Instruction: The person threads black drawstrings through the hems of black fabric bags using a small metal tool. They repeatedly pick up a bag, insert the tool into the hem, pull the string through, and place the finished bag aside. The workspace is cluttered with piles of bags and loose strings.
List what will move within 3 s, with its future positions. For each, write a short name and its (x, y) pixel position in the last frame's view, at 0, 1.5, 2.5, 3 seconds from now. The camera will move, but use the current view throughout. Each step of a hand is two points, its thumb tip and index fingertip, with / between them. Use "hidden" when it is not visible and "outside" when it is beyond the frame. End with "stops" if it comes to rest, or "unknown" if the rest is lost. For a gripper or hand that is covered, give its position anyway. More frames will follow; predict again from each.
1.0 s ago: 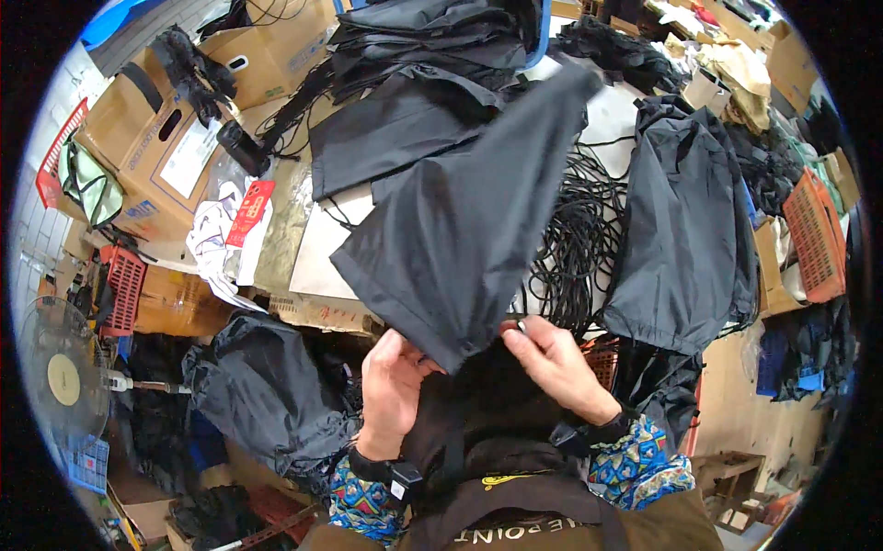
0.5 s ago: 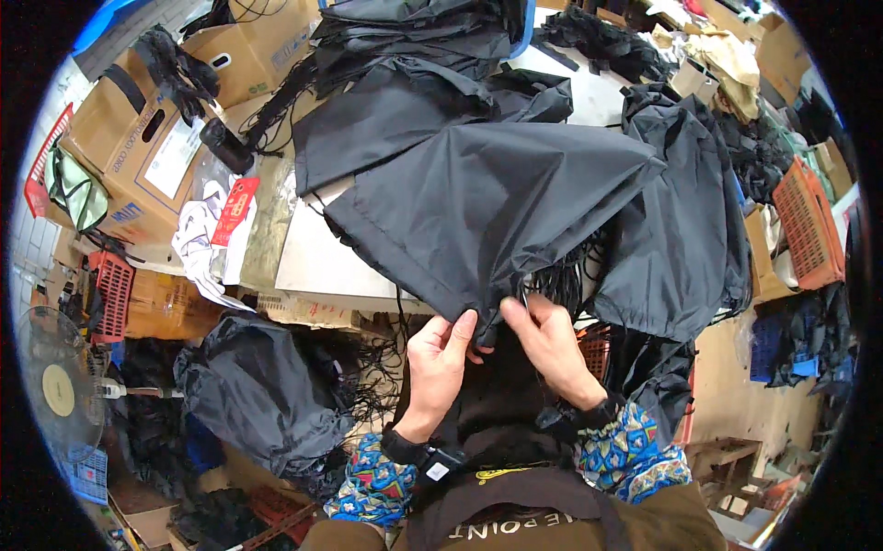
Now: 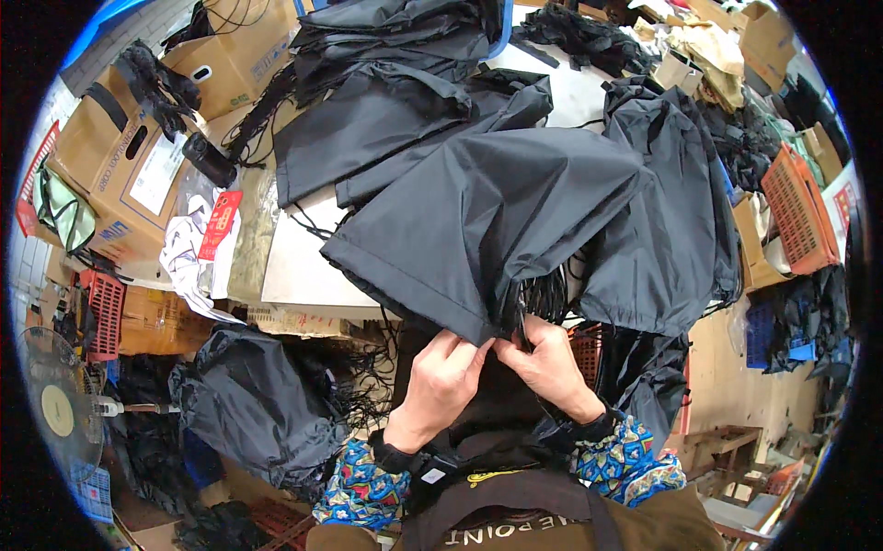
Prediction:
black fabric bag: (483, 220) (488, 190) (449, 193) (503, 199)
thin metal threading hook with orange handle: (526, 340) (548, 347) (471, 325) (452, 286)
left hand: (486, 343)/(484, 333) (497, 309)/(503, 309) (368, 257)/(384, 274) (455, 274)/(458, 276)
right hand: (498, 343)/(511, 340) (535, 345)/(538, 325) (556, 370)/(551, 348) (525, 335)/(518, 327)

